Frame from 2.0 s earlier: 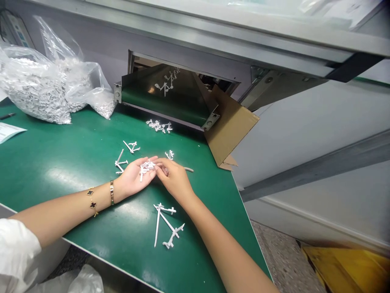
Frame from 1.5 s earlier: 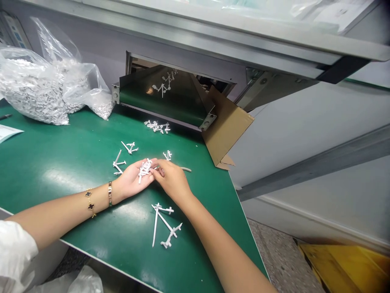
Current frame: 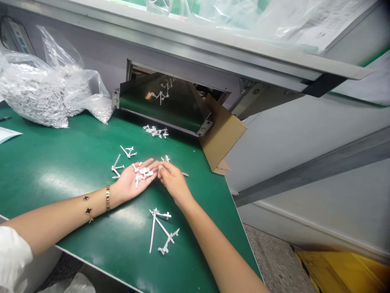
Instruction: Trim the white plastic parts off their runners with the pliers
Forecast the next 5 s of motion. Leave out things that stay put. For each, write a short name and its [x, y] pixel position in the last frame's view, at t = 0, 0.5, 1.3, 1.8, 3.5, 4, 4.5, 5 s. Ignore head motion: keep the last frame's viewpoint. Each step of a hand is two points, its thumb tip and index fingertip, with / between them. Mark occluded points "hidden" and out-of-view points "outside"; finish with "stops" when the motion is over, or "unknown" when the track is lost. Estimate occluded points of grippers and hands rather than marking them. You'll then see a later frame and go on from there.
handful of small white plastic parts: [143, 173] [143, 177] [147, 178] [142, 175] hidden hidden [136, 159] [135, 157]
left hand: [142, 164]/[151, 158] [148, 167]/[157, 162] [149, 167]/[159, 165] [143, 167]/[149, 164] unknown
right hand: [160, 167]/[153, 168] [151, 176]/[145, 173] [166, 163]/[167, 165] [190, 175]/[193, 186] [22, 54]/[20, 57] [21, 73]/[30, 75] [91, 95]/[87, 100] [150, 161]/[148, 159]

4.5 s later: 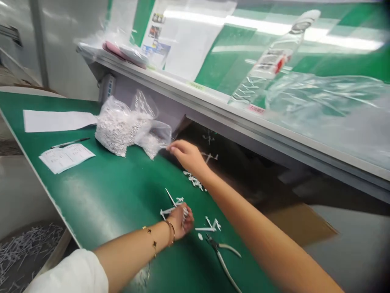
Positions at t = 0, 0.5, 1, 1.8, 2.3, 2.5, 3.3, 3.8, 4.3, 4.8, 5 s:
left hand: [187, 205]/[191, 212] [184, 202]/[188, 200] [188, 205]/[192, 203] [182, 201]/[184, 199] [183, 200]/[186, 199] [182, 200]/[185, 199] [186, 200]/[190, 198] [185, 201]/[193, 198] [186, 201]/[194, 200] stops
right hand: [174, 150]/[168, 152] [204, 226]/[201, 222] [206, 216]/[200, 215] [184, 191]/[179, 191] [189, 203]/[183, 201] [185, 204]/[182, 203] [193, 211]/[186, 208] [192, 214]/[192, 215] [206, 211]/[208, 214] [195, 218]/[190, 217] [204, 212]/[204, 214]

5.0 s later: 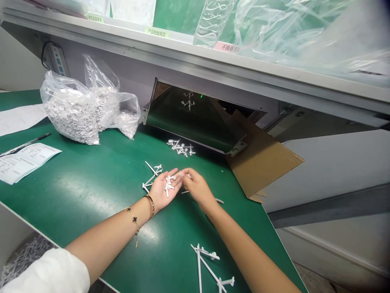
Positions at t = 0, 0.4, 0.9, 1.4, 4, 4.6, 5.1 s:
handful of small white plastic parts: [169, 184] [168, 183] [167, 183] [168, 181] hidden hidden [178, 193]
small bunch of white plastic pins: hidden [184, 183] hidden hidden [136, 167] hidden hidden
right hand: [182, 176]/[182, 178] [181, 179]/[182, 182] [170, 189]/[166, 185] [175, 181]/[172, 183] [137, 167]/[142, 176] [107, 163]/[114, 171] [118, 112]/[109, 106]

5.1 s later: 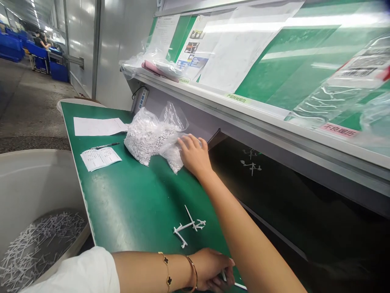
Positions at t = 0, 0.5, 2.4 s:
right hand: [184, 149]/[178, 142] [253, 243]/[234, 234] outside

